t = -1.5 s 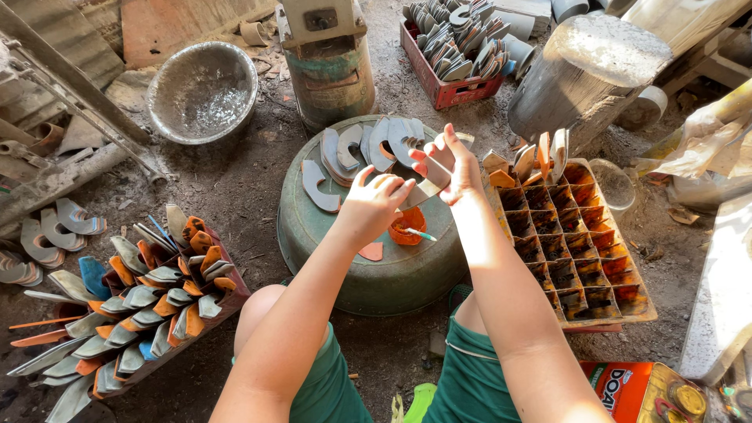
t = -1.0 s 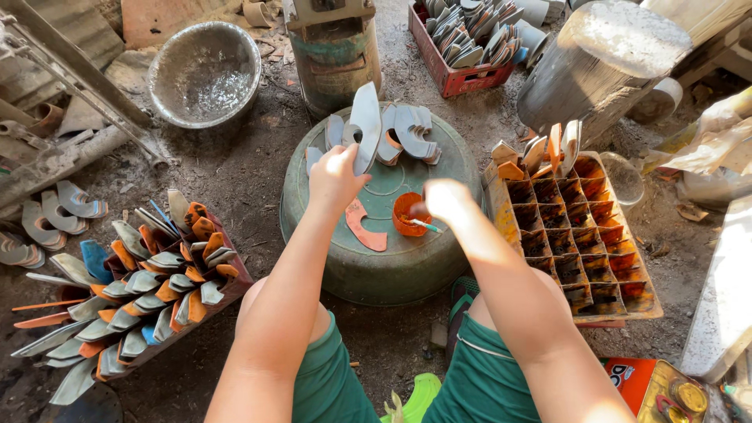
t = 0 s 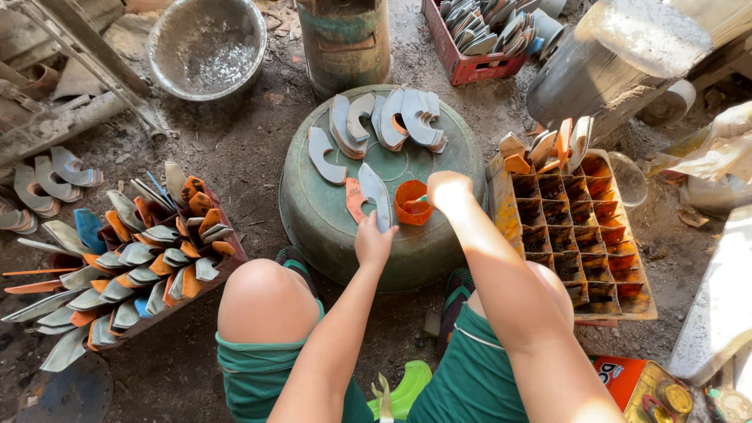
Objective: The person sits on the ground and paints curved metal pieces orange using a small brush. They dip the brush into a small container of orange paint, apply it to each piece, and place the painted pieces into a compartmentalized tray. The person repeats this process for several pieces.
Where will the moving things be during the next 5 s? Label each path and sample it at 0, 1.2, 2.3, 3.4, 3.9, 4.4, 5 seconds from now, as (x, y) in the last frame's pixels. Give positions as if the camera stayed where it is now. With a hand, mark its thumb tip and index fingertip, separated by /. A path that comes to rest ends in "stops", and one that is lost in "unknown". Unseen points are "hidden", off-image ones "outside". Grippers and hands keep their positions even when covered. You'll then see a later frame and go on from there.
curved gray flat piece: (375, 195) (401, 134) (396, 122) (395, 126) (395, 124) (397, 128) (404, 139)
orange-stained green toothbrush: (424, 199) (443, 200) (457, 178) (443, 195) (446, 187) (471, 173) (462, 169)
left hand: (396, 228)/(373, 210) (370, 175)/(378, 151) (372, 169)/(382, 140) (369, 168)/(378, 144) (367, 167)/(376, 145) (371, 168)/(379, 145) (375, 174)/(383, 154)
right hand: (437, 198)/(439, 195) (463, 207)/(464, 205) (476, 194)/(473, 182) (462, 202)/(462, 196) (466, 195)/(462, 196) (485, 182)/(474, 184) (475, 179)/(467, 179)

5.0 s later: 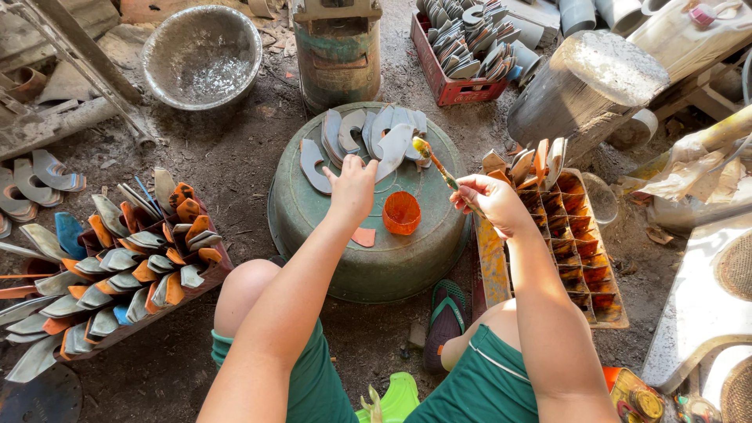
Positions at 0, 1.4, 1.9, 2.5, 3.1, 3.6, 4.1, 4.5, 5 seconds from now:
curved gray flat piece: (394, 149) (406, 157) (412, 163) (412, 159) (407, 158) (413, 171) (413, 163) (393, 144) (413, 157)
orange-stained green toothbrush: (449, 179) (446, 165) (445, 166) (434, 177) (452, 164) (449, 165) (454, 160) (416, 181) (455, 154)
left hand: (365, 182)/(373, 163) (371, 188)/(382, 169) (375, 191)/(387, 172) (373, 189)/(386, 171) (371, 190)/(382, 168) (373, 189)/(380, 182) (374, 195)/(383, 175) (373, 193)/(373, 169) (374, 195)/(385, 170)
right hand: (460, 189)/(453, 189) (460, 181)/(464, 177) (456, 181)/(460, 176) (450, 188)/(454, 182) (464, 177)/(469, 173) (467, 175)/(467, 165) (471, 175)/(472, 167) (439, 188)/(442, 181) (466, 174)/(469, 167)

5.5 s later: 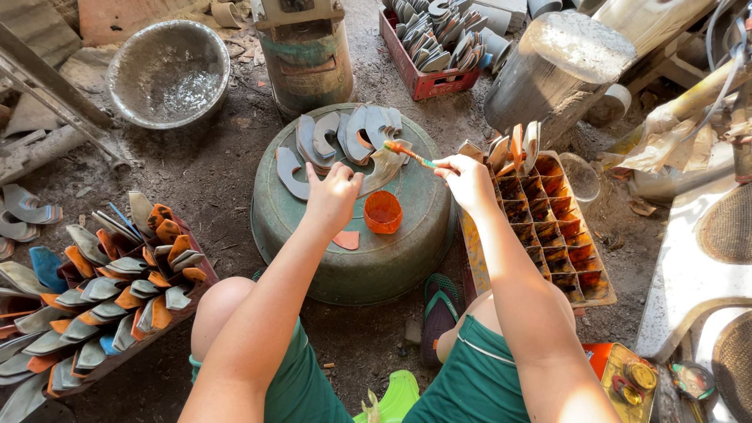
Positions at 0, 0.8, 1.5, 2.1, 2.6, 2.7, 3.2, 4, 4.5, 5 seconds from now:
curved gray flat piece: (385, 165) (386, 153) (383, 156) (385, 155) (356, 152) (344, 160) (351, 173) (355, 168) (348, 158) (356, 161)
orange-stained green toothbrush: (419, 159) (430, 151) (423, 155) (410, 167) (414, 164) (418, 154) (396, 168) (410, 153) (424, 177) (400, 186)
left hand: (344, 195)/(357, 175) (358, 193)/(362, 171) (355, 196)/(358, 170) (358, 196)/(362, 170) (357, 184)/(351, 172) (343, 175)/(350, 173) (333, 191)/(356, 183) (331, 190)/(356, 182) (328, 188)/(351, 176) (334, 190)/(357, 176)
right hand: (436, 172)/(434, 161) (443, 166)/(442, 156) (436, 167)/(432, 159) (429, 179)/(428, 170) (428, 177)/(423, 171) (431, 171)/(425, 164) (407, 182)/(411, 173) (411, 174)/(415, 168) (440, 182)/(436, 187) (417, 190)/(412, 197)

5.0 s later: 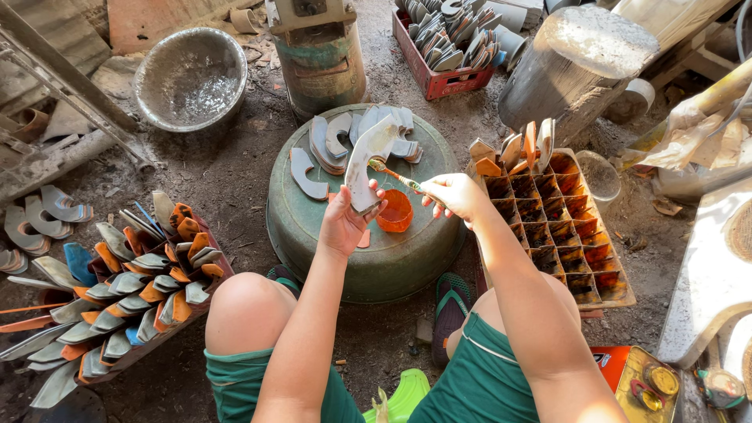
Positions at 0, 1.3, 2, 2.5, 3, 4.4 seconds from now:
curved gray flat piece: (363, 157) (368, 164) (357, 161) (347, 153) stops
orange-stained green toothbrush: (408, 182) (424, 153) (428, 158) (408, 149) (398, 160) (399, 203)
left hand: (341, 186)/(365, 172) (347, 184)/(366, 174) (331, 182)/(352, 174) (320, 179)/(346, 169) stops
right hand: (424, 186)/(419, 193) (426, 169)/(430, 164) (434, 167)/(438, 163) (424, 160)/(424, 151) (417, 167)/(419, 158) (420, 198)/(419, 201)

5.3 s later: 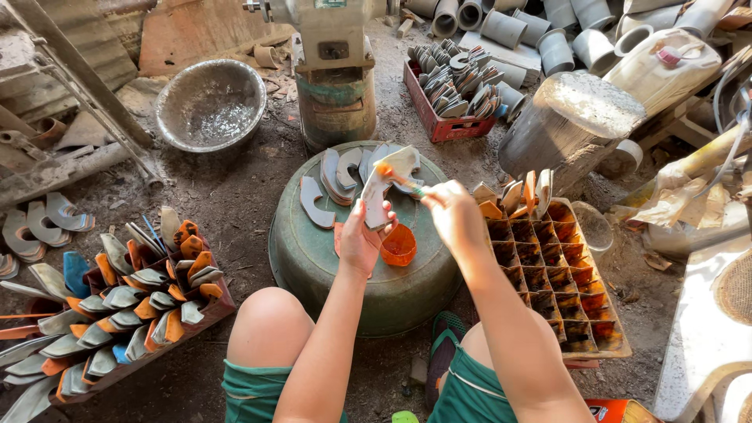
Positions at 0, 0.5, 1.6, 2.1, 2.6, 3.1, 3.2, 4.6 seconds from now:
curved gray flat piece: (381, 181) (374, 179) (377, 185) (386, 177) (386, 178) (404, 167) (405, 165) (426, 216)
orange-stained green toothbrush: (410, 186) (397, 197) (433, 181) (455, 164) (455, 156) (441, 173) (447, 181) (441, 173)
left hand: (358, 204)/(376, 193) (348, 201)/(367, 194) (352, 203)/(373, 198) (377, 223)/(362, 188) (375, 227)/(370, 187) (399, 217)/(394, 185) (402, 218)/(395, 183) (394, 224)/(405, 193)
right hand: (428, 201)/(429, 193) (423, 203)/(425, 196) (442, 195)/(445, 191) (474, 182)/(472, 174) (465, 178)/(464, 171) (409, 193)/(416, 188) (409, 194)/(417, 191) (432, 209)/(433, 192)

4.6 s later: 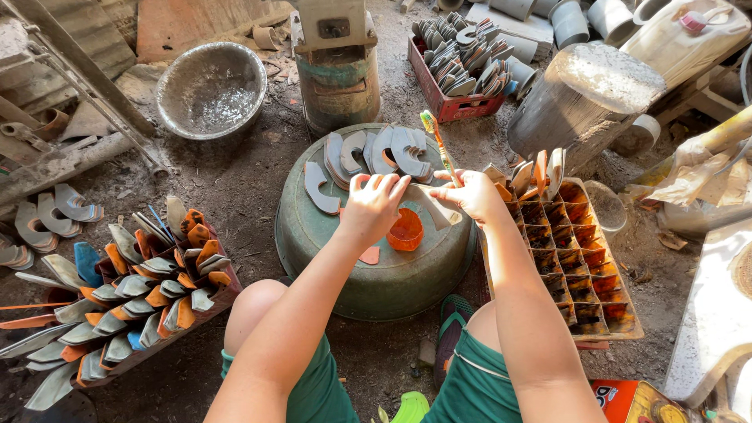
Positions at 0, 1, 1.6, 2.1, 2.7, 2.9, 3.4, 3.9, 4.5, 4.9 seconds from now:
curved gray flat piece: (429, 201) (381, 164) (383, 168) (382, 169) (388, 170) (390, 167) (396, 174) (400, 173) stops
orange-stained green toothbrush: (444, 155) (423, 212) (439, 222) (431, 230) (392, 200) (411, 199) (402, 204) (432, 198) (410, 198) (404, 206)
left hand: (396, 209)/(406, 177) (367, 197)/(352, 173) (369, 202)/(351, 180) (370, 202)/(348, 181) (367, 196)/(357, 184) (370, 194)/(361, 181) (374, 188)/(369, 180) (373, 195)/(369, 182) (374, 194)/(370, 180) (371, 196)/(365, 187)
right hand: (435, 193)/(436, 175) (443, 212)/(443, 213) (453, 234)/(452, 229) (446, 240)/(435, 236) (405, 220)/(405, 201) (414, 218)/(415, 203) (412, 218)/(415, 204) (425, 214)/(430, 202) (415, 216)/(417, 204) (413, 226)/(415, 212)

